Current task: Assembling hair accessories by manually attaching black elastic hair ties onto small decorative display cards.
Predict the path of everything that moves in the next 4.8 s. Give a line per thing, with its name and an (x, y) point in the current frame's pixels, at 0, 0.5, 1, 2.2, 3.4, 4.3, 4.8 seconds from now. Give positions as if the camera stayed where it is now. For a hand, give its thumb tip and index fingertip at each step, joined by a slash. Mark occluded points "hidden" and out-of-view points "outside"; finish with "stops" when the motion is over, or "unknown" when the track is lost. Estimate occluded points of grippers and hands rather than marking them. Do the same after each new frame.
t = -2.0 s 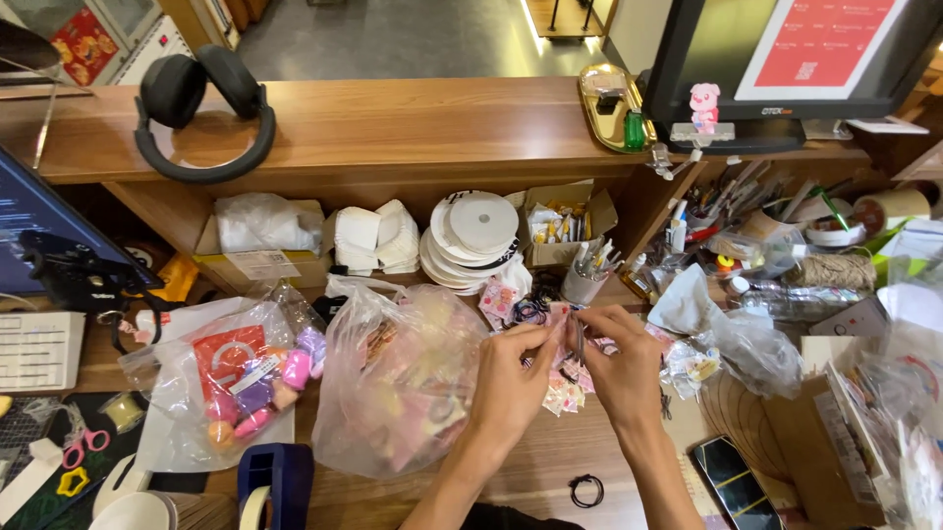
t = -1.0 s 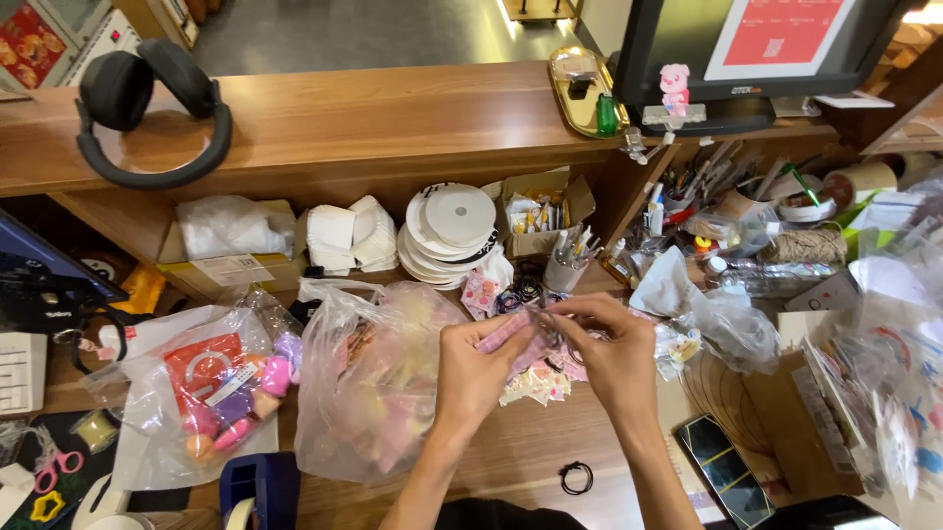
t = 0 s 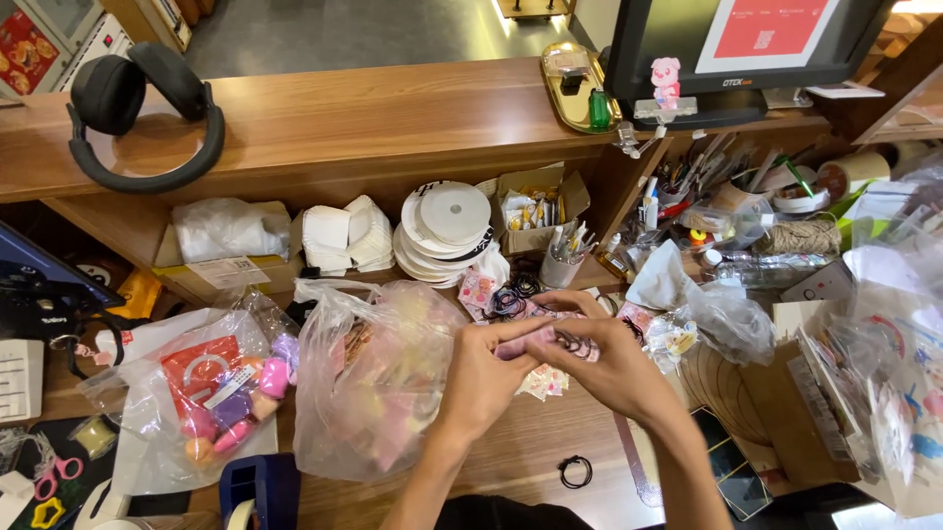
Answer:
pink checkered card pouch: (522, 343) (538, 317) (536, 315) (534, 321) (515, 334) hidden hidden
black elastic hair tie: (575, 471) (575, 471) (575, 471) (575, 471) (575, 471) (557, 441) (529, 392)
left hand: (562, 349)/(559, 315) (549, 329)/(541, 305) (536, 322)/(529, 303) (548, 325)/(538, 302) (532, 321)/(527, 309) (355, 343)/(355, 340) (515, 360)/(517, 364)
right hand: (528, 353)/(521, 345) (532, 327)/(525, 308) (529, 339)/(523, 319) (562, 294)/(561, 296) (532, 321)/(537, 313) (579, 435)/(593, 438) (529, 388)/(537, 363)

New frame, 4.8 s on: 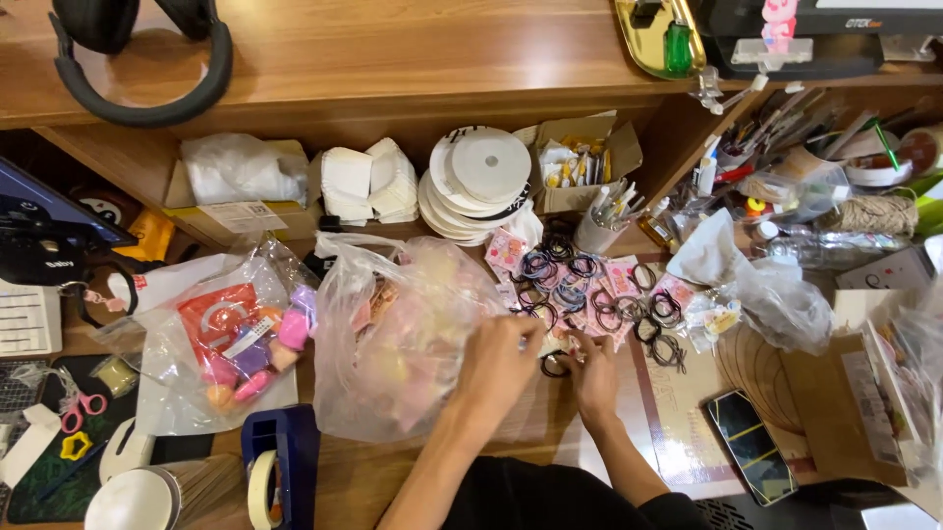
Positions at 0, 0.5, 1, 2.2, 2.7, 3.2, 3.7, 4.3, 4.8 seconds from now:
black elastic hair tie: (557, 364) (565, 347) (577, 317) (620, 331) (617, 320) (614, 329) (610, 328) (590, 331) (617, 327)
yellow checkered card pouch: hidden hidden (569, 302) (542, 312) (553, 305) (565, 318) (566, 316) (563, 309) (569, 314)
left hand: (555, 341)/(556, 344) (537, 331)/(544, 334) (571, 348)/(568, 314) (561, 316)/(553, 308) (567, 316)/(569, 316) (576, 324)/(581, 332) (576, 326)/(585, 327) (563, 328)/(577, 340) (572, 329)/(587, 334)
right hand: (556, 358)/(566, 333) (577, 338)/(578, 341) (595, 304)/(590, 301) (638, 304)/(616, 312) (564, 314)/(572, 291) (581, 317)/(580, 307) (579, 311)/(579, 305) (563, 326)/(566, 306) (573, 321)/(577, 303)

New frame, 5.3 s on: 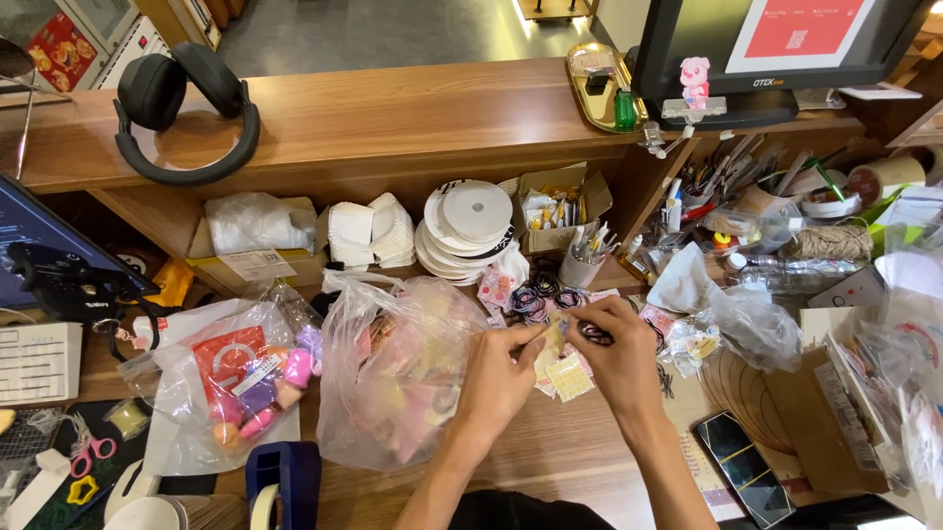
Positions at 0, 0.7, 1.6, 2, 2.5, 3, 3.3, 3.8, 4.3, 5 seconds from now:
black elastic hair tie: (595, 331) (602, 340) (569, 329) (573, 323) (565, 339) hidden hidden hidden hidden hidden
yellow checkered card pouch: (550, 340) (514, 338) (528, 340) (534, 343) (530, 341) (552, 326) (558, 328) (543, 315) stops
left hand: (539, 342)/(550, 328) (533, 338)/(529, 324) (550, 341)/(547, 315) (565, 352)/(550, 310) (565, 349)/(555, 313) (555, 330)/(548, 309) (562, 335)/(555, 310) (549, 331)/(536, 299) (548, 317)/(537, 299) (563, 326)/(553, 304)
right hand: (562, 326)/(565, 312) (572, 330)/(568, 331) (547, 334)/(559, 321) (556, 328)/(567, 317) (554, 355)/(544, 341) (552, 324)/(563, 323) (534, 336)/(536, 327) (565, 312)/(588, 276) (595, 290)/(581, 302) (570, 303)/(576, 297)

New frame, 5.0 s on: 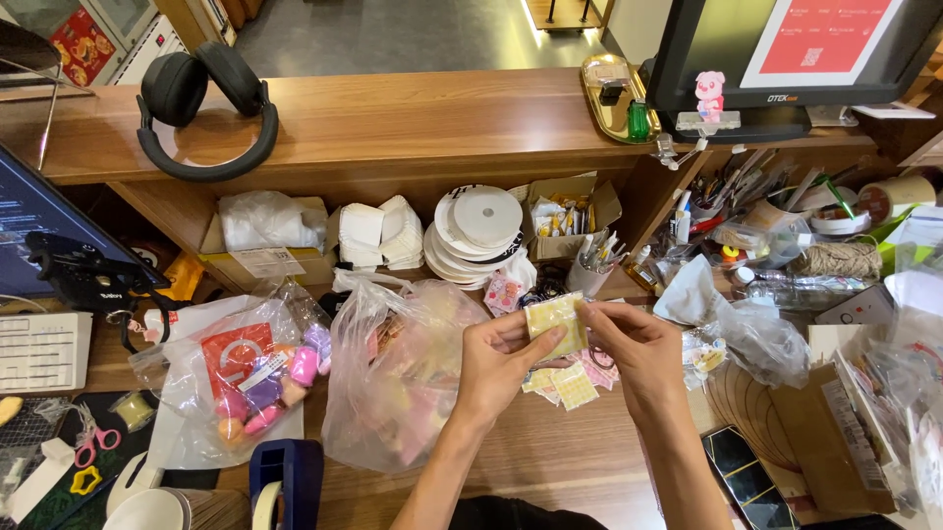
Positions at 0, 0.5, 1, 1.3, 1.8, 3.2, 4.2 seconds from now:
yellow checkered card pouch: (556, 325) (557, 326) (546, 328) (535, 332) (509, 338) hidden hidden
yellow checkered card pouch: (575, 387) (575, 387) (575, 387) (575, 387) (575, 387) (544, 325) (528, 325)
left hand: (572, 332)/(562, 310) (561, 315)/(559, 308) (563, 322)/(548, 312) (535, 317)/(529, 312) (491, 324)/(493, 315) (546, 342)/(537, 329) (529, 338)/(536, 361)
right hand: (579, 310)/(584, 304) (574, 307)/(583, 300) (561, 322)/(567, 317) (557, 326)/(557, 322) (561, 326)/(552, 324) (564, 337)/(567, 326) (535, 331)/(532, 320)

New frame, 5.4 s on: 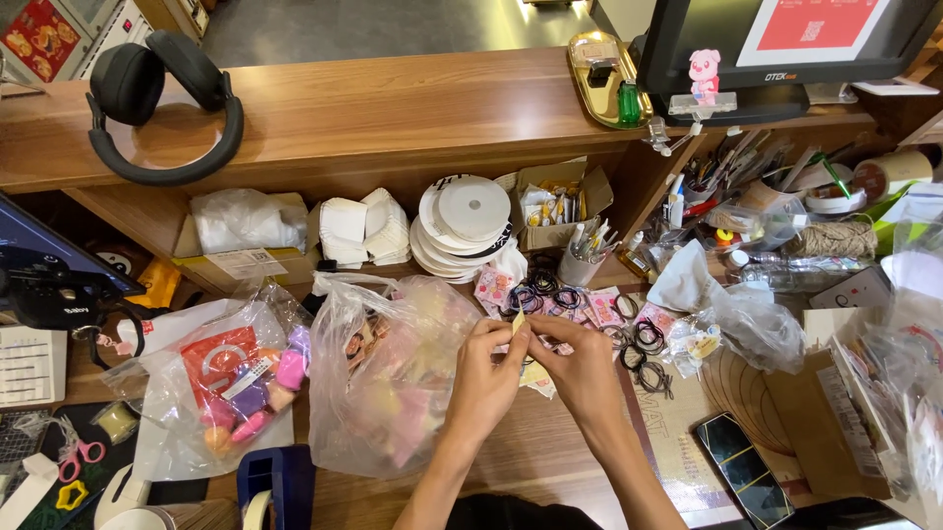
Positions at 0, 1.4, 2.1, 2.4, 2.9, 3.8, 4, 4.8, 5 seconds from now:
yellow checkered card pouch: (519, 325) (489, 335) (505, 343) (520, 349) (527, 347) (553, 337) (556, 339) (546, 343) (547, 343)
thin dark elastic hair tie: hidden (641, 382) (571, 321) (577, 323) (572, 328) hidden hidden hidden hidden
left hand: (524, 327)/(528, 357) (513, 319)/(476, 364) (533, 342)/(524, 340) (558, 350)/(547, 332) (578, 356)/(561, 325) (559, 339)/(552, 319) (564, 343)/(558, 316) (550, 332)/(541, 314) (553, 338)/(544, 314)
right hand: (524, 335)/(522, 321) (621, 402)/(634, 404) (552, 337)/(581, 308) (540, 336)/(562, 308) (545, 336)/(560, 319) (548, 340)/(544, 335) (538, 355)/(534, 352) (585, 305)/(587, 301) (577, 309)/(574, 312)

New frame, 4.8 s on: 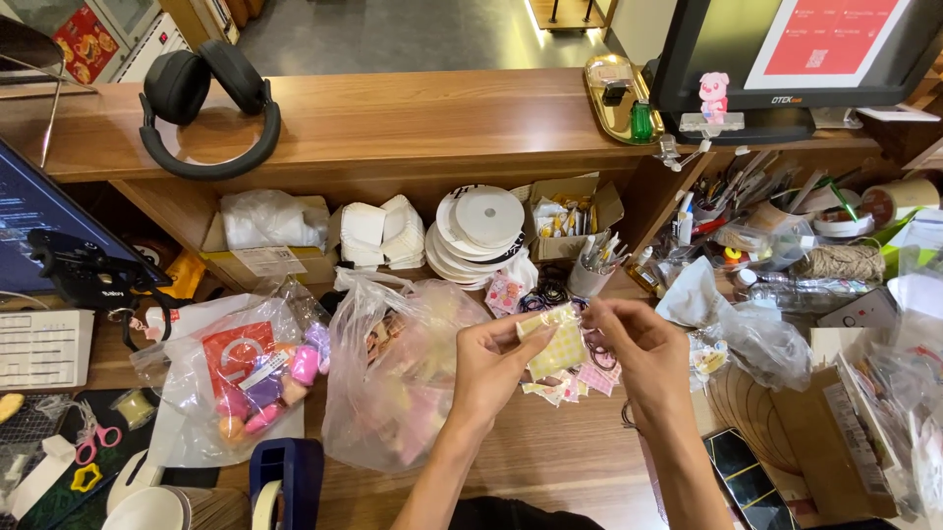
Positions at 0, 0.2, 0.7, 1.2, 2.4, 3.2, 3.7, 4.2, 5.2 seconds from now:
thin dark elastic hair tie: (629, 415) (629, 415) (629, 415) (629, 415) (636, 413) (641, 425) (624, 350) (661, 285) (601, 275)
yellow checkered card pouch: hidden hidden hidden hidden (537, 383) hidden hidden (582, 275) (561, 287)
left hand: (558, 331)/(550, 315) (562, 336)/(553, 314) (571, 346)/(557, 321) (550, 320)/(546, 316) (403, 328)/(378, 298) (522, 402)/(548, 369) (531, 371)/(547, 340) (588, 285)/(580, 282) (570, 283)/(539, 248)
right hand: (592, 307)/(594, 304) (585, 311)/(581, 314) (579, 318)/(584, 309) (592, 308)/(596, 304) (623, 411)/(647, 412) (646, 445)/(646, 455) (624, 367)/(627, 358) (638, 289)/(630, 278) (580, 268)/(582, 255)

